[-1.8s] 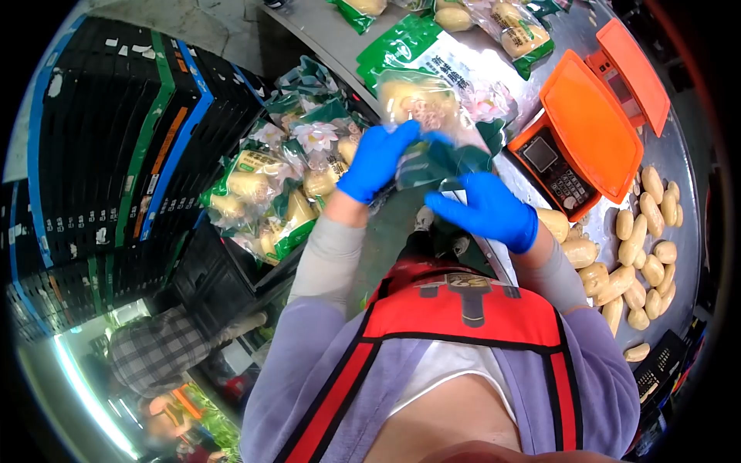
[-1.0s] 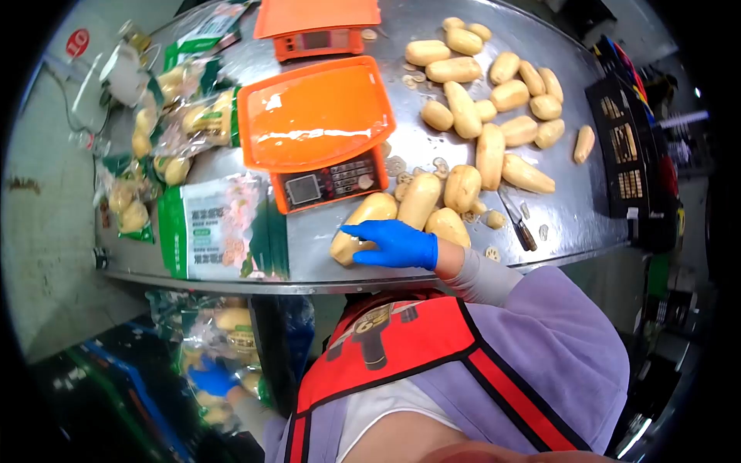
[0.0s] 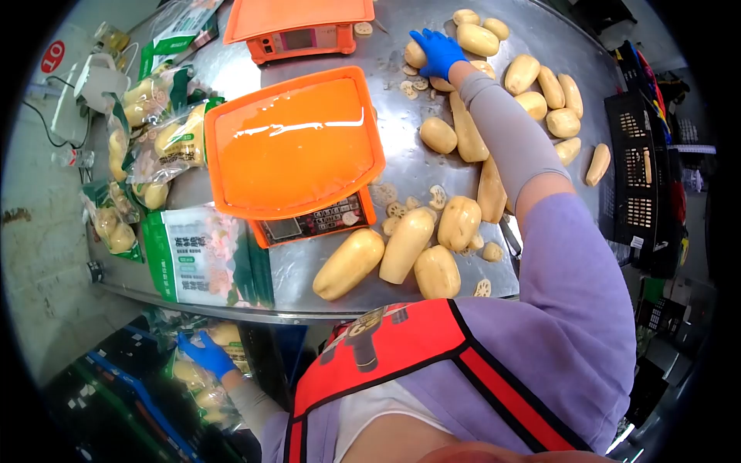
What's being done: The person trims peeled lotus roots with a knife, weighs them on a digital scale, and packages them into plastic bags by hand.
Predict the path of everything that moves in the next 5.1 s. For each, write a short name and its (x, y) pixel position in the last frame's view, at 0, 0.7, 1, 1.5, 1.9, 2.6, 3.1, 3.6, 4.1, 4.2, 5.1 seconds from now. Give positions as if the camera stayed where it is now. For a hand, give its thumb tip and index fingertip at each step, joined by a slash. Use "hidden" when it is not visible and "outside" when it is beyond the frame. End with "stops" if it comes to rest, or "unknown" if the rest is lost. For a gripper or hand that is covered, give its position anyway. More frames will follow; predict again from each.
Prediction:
plump pale lotus root: (421, 52) (498, 114) (438, 210) (391, 249) (248, 141) (280, 142) stops
pinkish tan lotus root: (530, 154) (530, 154) (530, 154) (530, 154) (530, 154) (528, 151) (567, 171) (474, 163) (323, 126) (328, 127) (334, 140)
left hand: (199, 333)/(179, 333) (207, 280)/(182, 269) (291, 259)/(291, 225) (363, 254)/(379, 228) (278, 162)/(233, 132) (290, 170)/(250, 144) (209, 254)/(184, 244) (207, 286)/(182, 277) (154, 372)/(137, 358) (152, 369)/(134, 355) (276, 183)/(239, 156)
right hand: (421, 66)/(412, 34) (549, 116)/(503, 79) (445, 202)/(410, 179) (380, 310)/(380, 261) (538, 206)/(562, 190) (523, 140)/(550, 149) (591, 177)/(559, 148) (465, 163)/(490, 121) (304, 135)/(346, 78) (314, 135)/(351, 81) (457, 232)/(462, 212)

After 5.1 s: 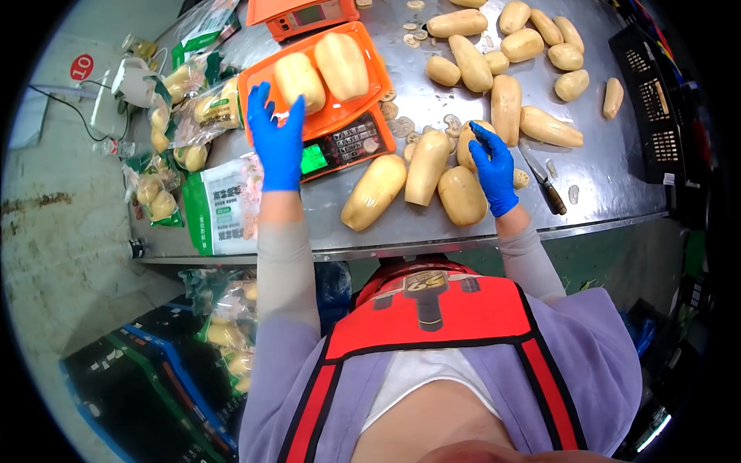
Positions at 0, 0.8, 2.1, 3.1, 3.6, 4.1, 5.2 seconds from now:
plump pale lotus root: (299, 82) (295, 86) (299, 86) (299, 86) (299, 86) (299, 86) (414, 220)
pinkish tan lotus root: (342, 66) (342, 66) (488, 106) (424, 81) (419, 88) (424, 93) (424, 93)
tapered lotus root with flat cut end: (426, 167) (426, 167) (423, 157) (274, 95) (280, 94) stops
left hand: (297, 102)/(266, 88) (315, 105)/(280, 75) (437, 164)/(415, 125) (276, 79)/(255, 78) (226, 183)/(226, 178) (254, 181)/(238, 171) (282, 139)/(257, 123)
right hand: (472, 145)/(473, 128) (370, 108)/(377, 67) (524, 117)/(484, 100) (420, 102)/(433, 62) (420, 111)/(432, 74) (345, 93)/(358, 48) (422, 250)/(413, 213)

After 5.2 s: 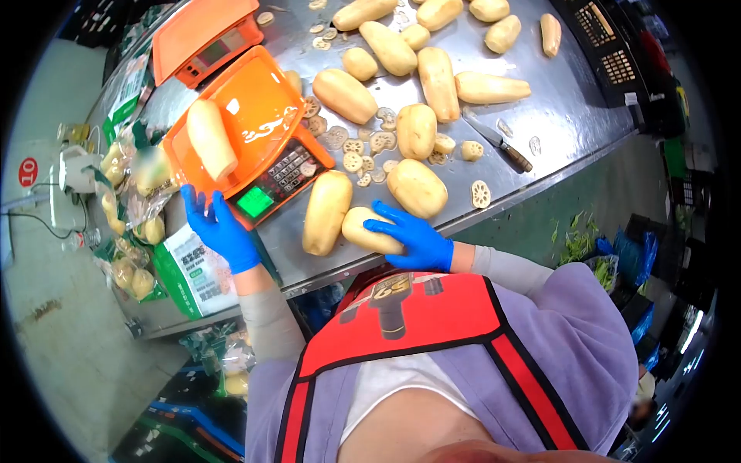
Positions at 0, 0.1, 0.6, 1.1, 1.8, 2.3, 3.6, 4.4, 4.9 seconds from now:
plump pale lotus root: (374, 230) (375, 226) (381, 205) stops
stout oval lotus root: (416, 131) (416, 131) (416, 131) (404, 117) (333, 167) (317, 131) (225, 121) (229, 162) (214, 232)
green and clear printed plastic bag: (204, 269) (204, 269) (204, 269) (204, 269) (204, 269) (204, 269) (208, 264) (210, 261) (182, 293)
left hand: (218, 196)/(190, 188) (219, 188)/(190, 180) (235, 159)/(187, 153) (283, 167)/(225, 149) (345, 183)/(323, 151) (347, 201)/(366, 190) (255, 269)/(240, 263) (240, 274)/(248, 275) (204, 275)/(179, 260)
right hand: (391, 257)/(369, 225) (394, 250)/(372, 224) (425, 163)/(439, 124) (407, 127)/(415, 92) (407, 109)/(410, 90) (311, 121)/(304, 94) (232, 164)/(206, 129) (238, 152)/(223, 155) (219, 203)/(209, 223)

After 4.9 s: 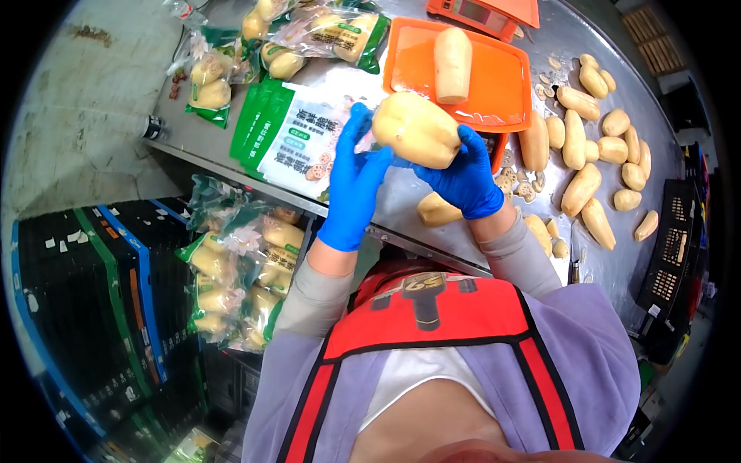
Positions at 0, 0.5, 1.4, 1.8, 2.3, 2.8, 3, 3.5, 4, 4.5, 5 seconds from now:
tapered lotus root with flat cut end: (453, 66) (453, 66) (453, 66) (453, 66) (453, 66) (453, 66) (453, 66) (453, 66) (452, 65) (461, 140) (464, 220)
stout oval lotus root: (416, 130) (415, 145) (374, 167) (369, 179) (338, 160) (331, 145) (320, 145) (321, 132) stops
green and clear printed plastic bag: (303, 139) (303, 139) (309, 137) (300, 149) (315, 140) (353, 149) (346, 148) (340, 151) (338, 154) (346, 160) (346, 160)
left hand: (388, 152)/(360, 113) (388, 173)/(376, 126) (339, 164)/(342, 171) (362, 161)/(359, 156) (401, 175)/(403, 166) (339, 167)/(314, 154) (292, 170)/(294, 168) (283, 161)/(285, 156) (284, 158)/(289, 156) (451, 200)/(420, 143) (369, 202)/(370, 192)
right hand: (465, 122)/(415, 118) (458, 141)/(424, 128) (383, 189)/(386, 145) (371, 202)/(373, 154) (370, 184)/(360, 165) (342, 163)/(325, 138) (354, 151)/(330, 127) (373, 152)/(357, 142) (445, 76)/(479, 46) (465, 186)/(467, 114) (487, 241)/(471, 212)

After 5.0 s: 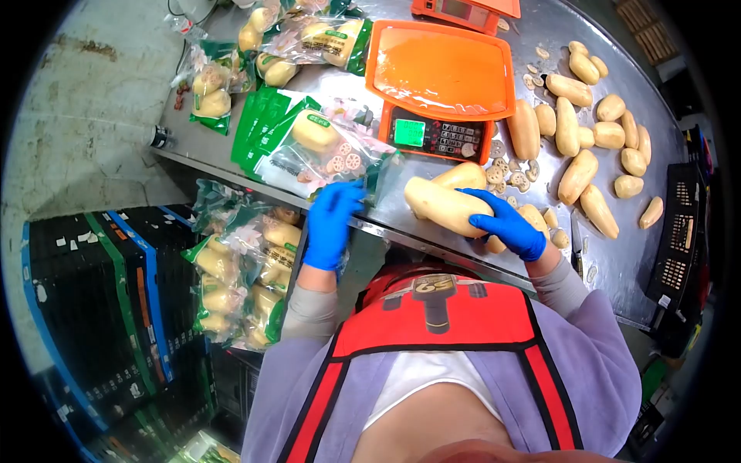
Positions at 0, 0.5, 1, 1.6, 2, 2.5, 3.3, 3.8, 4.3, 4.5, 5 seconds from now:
tapered lotus root with flat cut end: (448, 207) (339, 172) (296, 170) (274, 167) (227, 110) hidden hidden hidden hidden hidden hidden
stout oval lotus root: (314, 130) (314, 130) (276, 134) (268, 136) hidden hidden hidden hidden hidden hidden hidden
green and clear printed plastic bag: (328, 154) (310, 153) (299, 149) (298, 145) (250, 98) (247, 33) (240, 39) stops
thick yellow lotus root: (609, 134) (609, 134) (609, 134) (609, 134) (609, 134) (609, 134) (609, 134) (606, 137) (598, 149) (589, 146) (589, 146)
short barrel-shaped lotus root: (633, 162) (633, 162) (633, 162) (633, 162) (633, 162) (633, 162) (633, 162) (633, 162) (633, 162) (634, 163) (608, 152)
slender pale lotus root: (629, 186) (629, 186) (629, 186) (629, 186) (629, 186) (629, 186) (629, 186) (629, 186) (629, 186) (629, 186) (614, 192)
left hand: (354, 194)/(356, 185) (344, 200)/(356, 197) (327, 202)/(337, 194) (330, 199)/(339, 194) (238, 120)/(243, 109) (231, 25)/(237, 28) (292, 106)/(282, 90) (345, 158)/(339, 143) (344, 156)/(338, 142) stops
right hand: (472, 226)/(457, 200) (367, 192)/(361, 177) (325, 192)/(319, 182) (326, 181)/(322, 163) (419, 142)/(413, 120) (532, 219)/(536, 206) (579, 190)/(580, 183) (608, 129)/(616, 146) (605, 153)/(606, 148) (636, 159)/(651, 172) (611, 155)/(622, 143)

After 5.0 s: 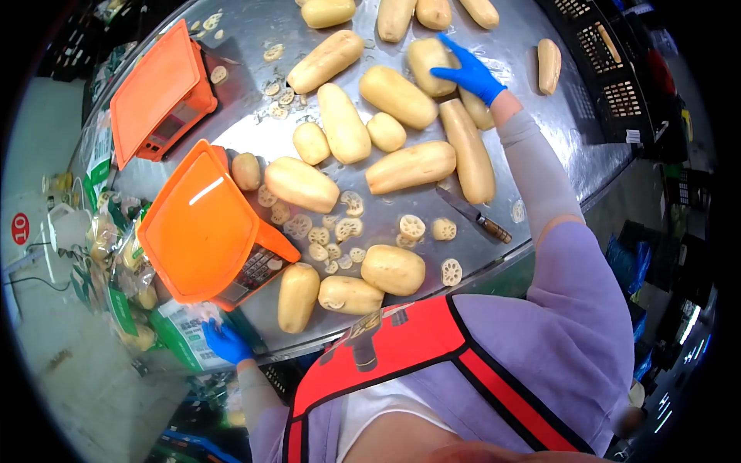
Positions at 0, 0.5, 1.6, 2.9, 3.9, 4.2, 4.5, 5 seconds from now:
short barrel-shaped lotus root: (431, 67) (407, 76) stops
slender pale lotus root: (475, 104) (458, 96) stops
slender tan lotus root: (479, 10) (482, 14) (461, 67) stops
narrow pinkish lotus root: (549, 66) (549, 66) (549, 59) hidden (512, 174) stops
broad tan lotus root: (433, 12) (433, 12) (433, 12) (433, 8) (302, 314) (304, 317) (311, 312) (303, 284)
left hand: (221, 326)/(210, 320) (221, 327)/(210, 321) (221, 326)/(210, 321) (218, 328)/(207, 322) (295, 357)/(263, 292) (311, 360)/(265, 302) (318, 353)/(271, 305) (303, 304)/(298, 264)
right hand: (433, 71)/(440, 37) (486, 25)/(507, 19) (536, 60)/(558, 61) (430, 14)/outside (335, 360)/(295, 286) (327, 342)/(296, 290) (326, 317)/(297, 283) (452, 214)/(456, 190)

